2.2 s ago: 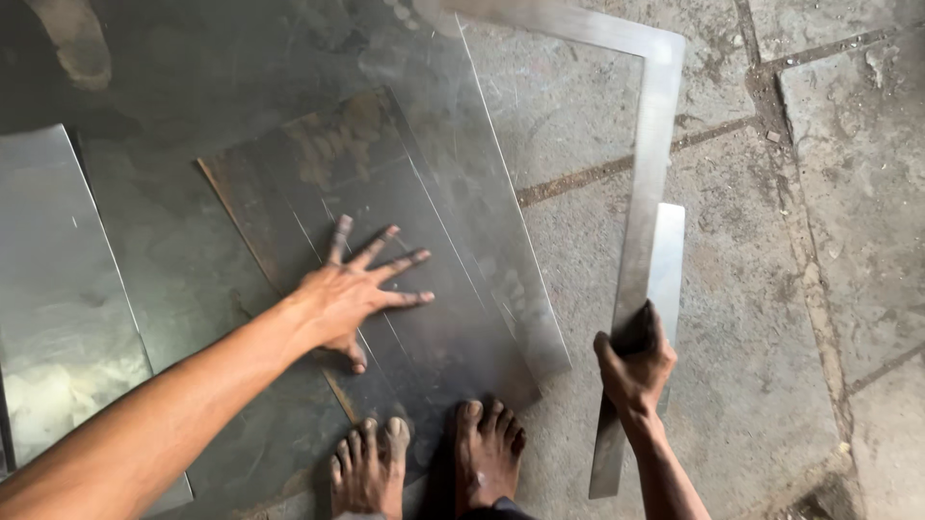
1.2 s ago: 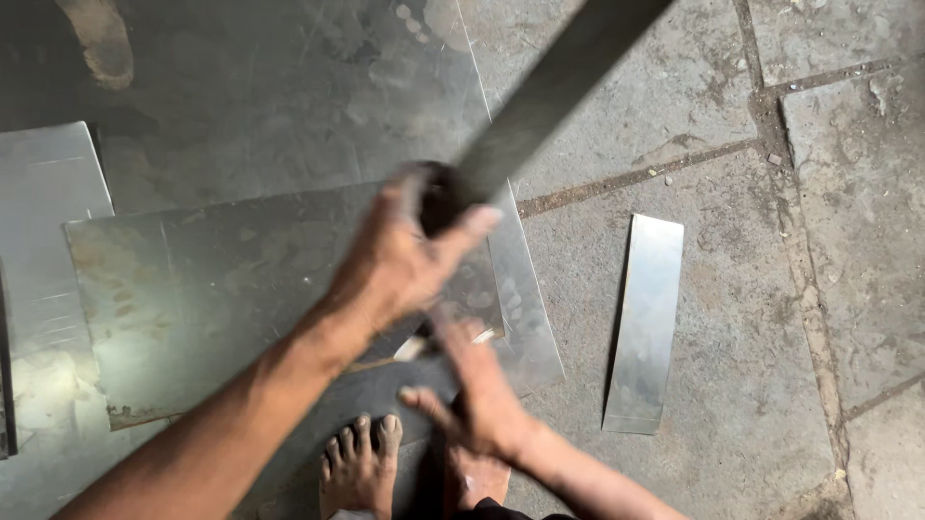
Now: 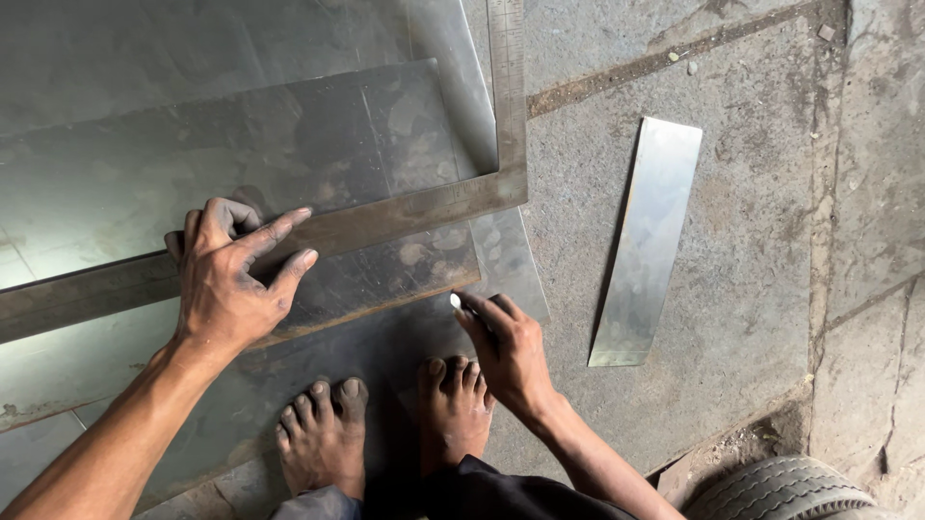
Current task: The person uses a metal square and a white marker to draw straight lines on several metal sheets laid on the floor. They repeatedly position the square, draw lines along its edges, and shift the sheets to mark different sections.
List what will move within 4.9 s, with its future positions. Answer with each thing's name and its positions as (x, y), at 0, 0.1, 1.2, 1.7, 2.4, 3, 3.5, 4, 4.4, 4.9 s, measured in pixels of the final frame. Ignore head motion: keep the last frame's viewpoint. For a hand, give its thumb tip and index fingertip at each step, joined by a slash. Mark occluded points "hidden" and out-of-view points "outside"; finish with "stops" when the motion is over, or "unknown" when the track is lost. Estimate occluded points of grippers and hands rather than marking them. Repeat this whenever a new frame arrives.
L-shaped metal square: (347, 227) (347, 228) (304, 231) (288, 115) (288, 115) (262, 127) (262, 218) (236, 317) (242, 319) (246, 321)
white chalk marker: (458, 302) (467, 302) (432, 358) (453, 348) hidden hidden hidden (391, 293) stops
left hand: (314, 262)/(306, 219) (314, 263)/(306, 220) (307, 255)/(295, 213) (277, 156)/(249, 108) (281, 160)/(255, 107) (281, 169)/(257, 117) (275, 264)/(251, 198) (208, 352)/(160, 308) (212, 362)/(164, 319) (211, 364)/(162, 319)
right hand: (462, 317)/(461, 292) (463, 312)/(463, 286) (413, 384)/(423, 366) (437, 359)/(436, 352) (410, 229)/(404, 214) (388, 170)/(394, 157) (414, 263)/(425, 198) (400, 311)/(393, 266) stops

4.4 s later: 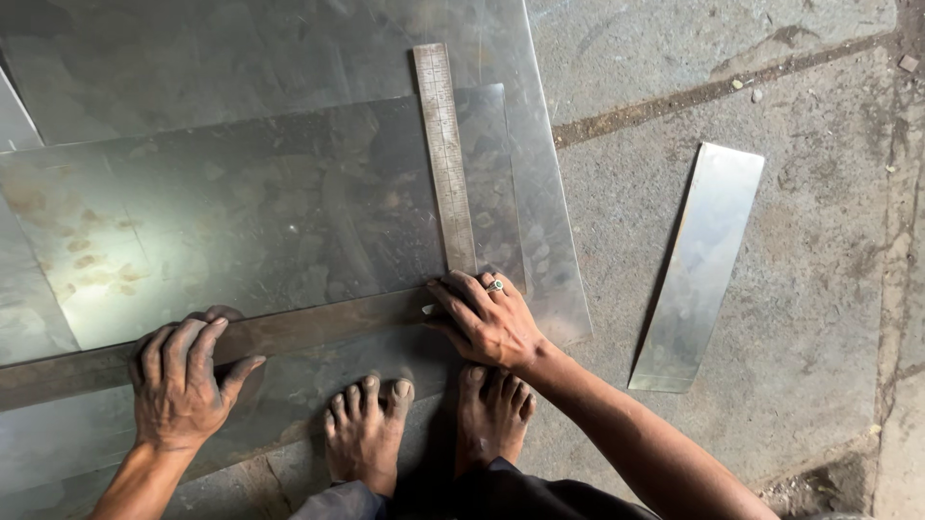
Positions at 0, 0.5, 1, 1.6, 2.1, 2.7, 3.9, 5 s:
L-shaped metal square: (289, 329) (292, 331) (289, 338) (252, 334) (256, 331) (264, 324) (424, 313) (381, 112)
white chalk marker: (429, 309) (429, 311) (430, 310) (513, 243) hidden hidden hidden (557, 7)
rectangular metal sheet with a rusty edge: (275, 224) (275, 224) (275, 224) (275, 224) (275, 224) (275, 224) (497, 185) (511, 188)
left hand: (260, 364)/(219, 323) (259, 365)/(217, 322) (263, 364)/(221, 321) (445, 258)/(431, 167) (454, 272)/(439, 163) (467, 260)/(447, 131) (421, 276)/(385, 223) (210, 199)/(199, 158)
right hand: (437, 324)/(433, 281) (436, 326)/(430, 283) (437, 326)/(433, 284) (510, 269)/(514, 228) (475, 179)/(470, 118) (508, 278)/(494, 223) (521, 312)/(532, 254) (519, 87)/(574, 7)

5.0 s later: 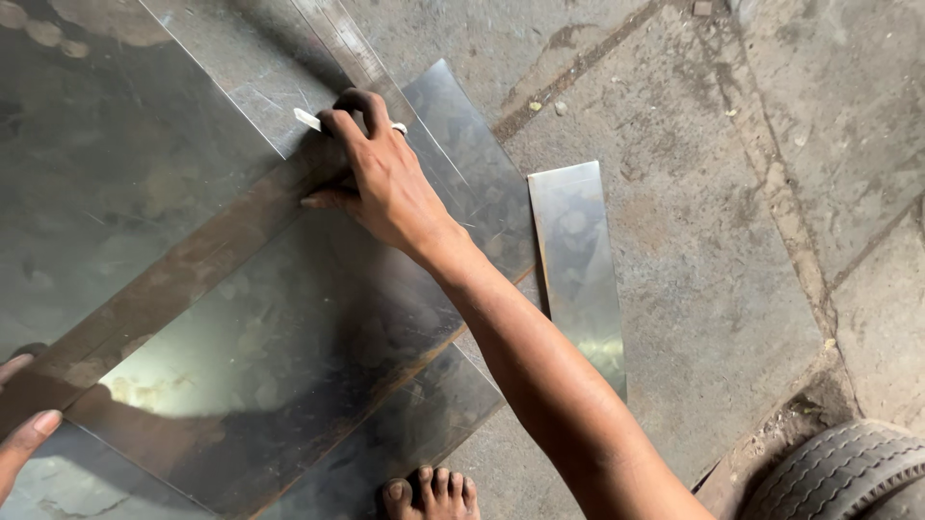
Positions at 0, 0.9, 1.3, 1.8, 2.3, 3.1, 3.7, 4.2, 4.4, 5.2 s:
L-shaped metal square: (217, 246) (225, 256) (194, 257) (197, 259) (196, 266) (211, 280) (327, 283) (300, 331) (324, 306) (308, 319)
white chalk marker: (309, 120) hidden hidden hidden hidden hidden (377, 231) (371, 269) (334, 377) (319, 359)
left hand: (62, 407)/(37, 366) (81, 372)/(39, 367) (81, 373)/(40, 378) (75, 380)/(47, 387) (58, 374)/(50, 379) (96, 387)/(45, 362) (176, 424)/(143, 396) (176, 444)/(129, 409) (190, 436)/(152, 411) (203, 425)/(170, 410)
right hand: (311, 203)/(326, 114) (285, 307)/(268, 284) (204, 320)/(182, 311) (220, 301)/(229, 289) (171, 359)/(150, 352) (331, 237)/(339, 146) (382, 284)/(386, 220) (376, 306)/(366, 258) (341, 376)/(324, 353) (327, 361)/(324, 349)

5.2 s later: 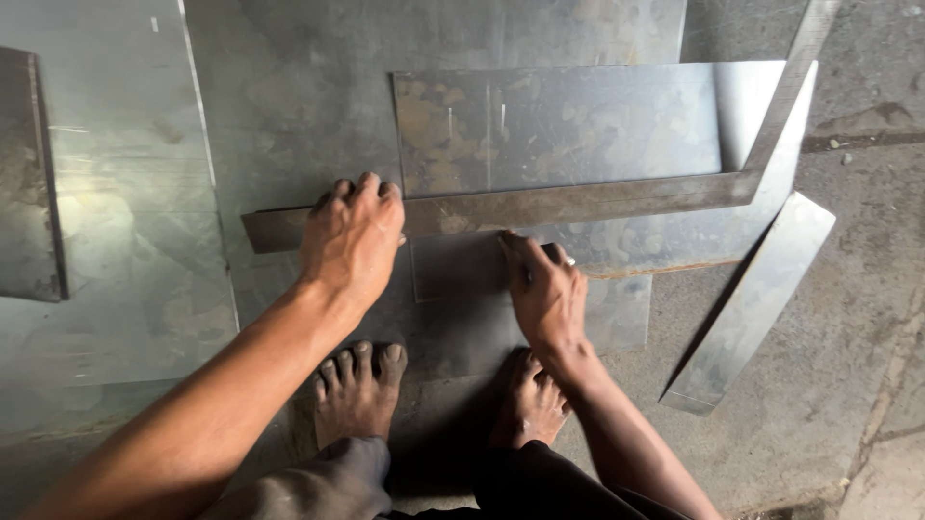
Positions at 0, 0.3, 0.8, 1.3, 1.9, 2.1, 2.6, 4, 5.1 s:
L-shaped metal square: (556, 204) (564, 216) (560, 220) (564, 226) (296, 305) (311, 295) (310, 295) (275, 295) (318, 297)
white chalk marker: (506, 246) hidden hidden hidden hidden (421, 287) (422, 285) hidden (411, 278)
left hand: (395, 237)/(381, 209) (403, 241)/(390, 209) (396, 241)/(387, 216) (405, 259)/(399, 224) (277, 333)/(241, 266) (306, 323)/(275, 277) (309, 322)/(277, 273) (451, 243)/(444, 147) (359, 283)/(330, 225)
right hand: (513, 251)/(513, 240) (482, 322)/(482, 311) (471, 264)/(467, 248) (483, 304)/(497, 271) (427, 311)/(415, 273) (430, 307)/(425, 271) (430, 309)/(426, 269) (513, 264)/(503, 223) (448, 300)/(438, 264)

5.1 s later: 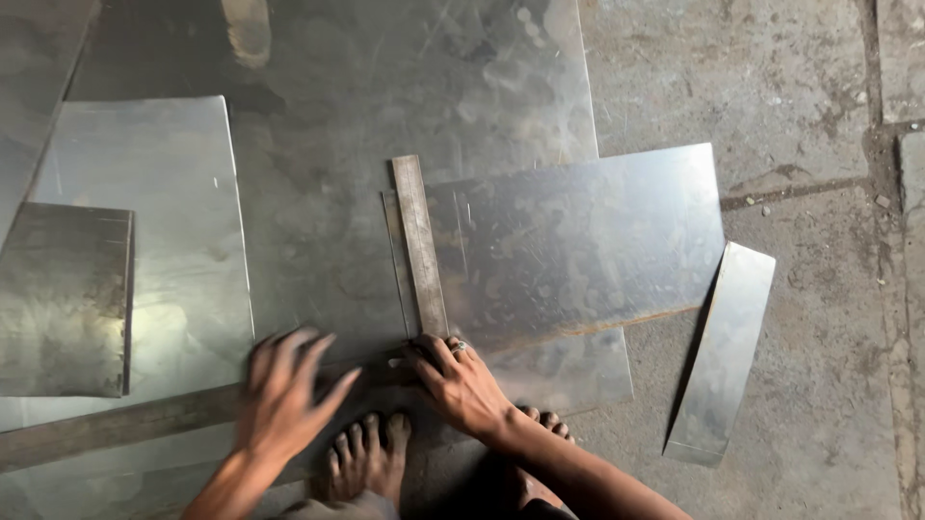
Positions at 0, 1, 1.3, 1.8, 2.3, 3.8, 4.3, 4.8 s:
L-shaped metal square: (318, 390) (325, 389) (329, 389) (316, 383) (316, 392) (372, 301) stops
white chalk marker: (396, 363) (429, 375) (433, 376) hidden hidden (450, 401) (460, 347) hidden
left hand: (352, 374)/(325, 328) (309, 419)/(280, 380) (317, 417)/(283, 375) (463, 327)/(442, 233) (469, 342)/(443, 241) (395, 318)/(392, 278) stops
right hand: (430, 377)/(417, 347) (435, 387)/(430, 348) (443, 383)/(439, 346) (489, 345)/(490, 299) (503, 353)/(485, 314) (456, 409)/(451, 373) (461, 349)/(460, 331) (453, 318)/(446, 301)

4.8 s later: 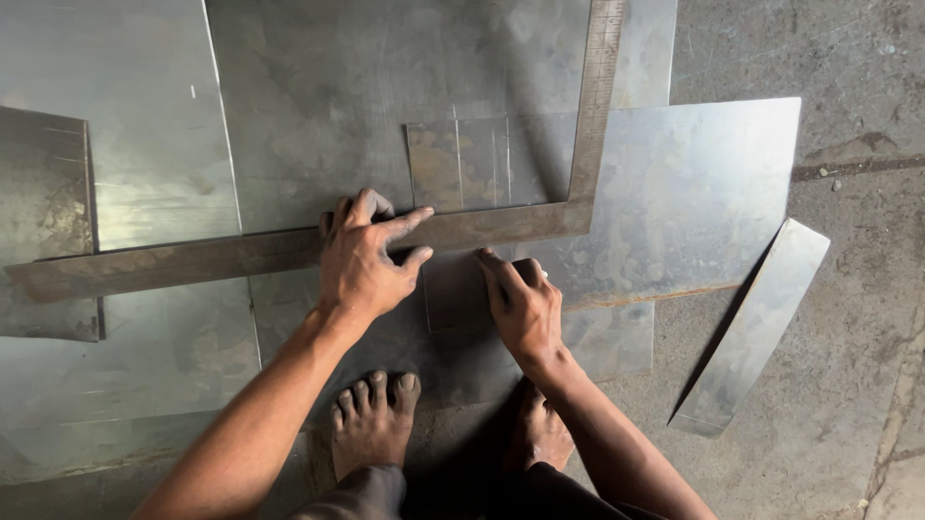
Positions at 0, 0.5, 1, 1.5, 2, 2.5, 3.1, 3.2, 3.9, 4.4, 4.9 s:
L-shaped metal square: (405, 235) (365, 153) (384, 130) (386, 126) (377, 126) (364, 127) (308, 341) (303, 346) (315, 333) (321, 331) (319, 324)
left hand: (428, 257)/(428, 213) (417, 174)/(404, 132) (410, 158)/(401, 111) (411, 154)/(401, 106) (412, 150)/(401, 104) (411, 151)/(401, 103) (332, 372)/(310, 316) (323, 371)/(288, 313) (332, 355)/(301, 312) (331, 355)/(299, 312) (337, 346)/(304, 301)
right hand: (487, 267)/(482, 247) (482, 402)/(483, 394) (488, 387)/(486, 379) (478, 246)/(473, 232) (467, 164)/(463, 146) (451, 223)/(468, 199) (447, 339)/(430, 299) (439, 336)/(425, 296) (435, 337)/(430, 294) (435, 339)/(431, 296) (438, 331)/(436, 289)

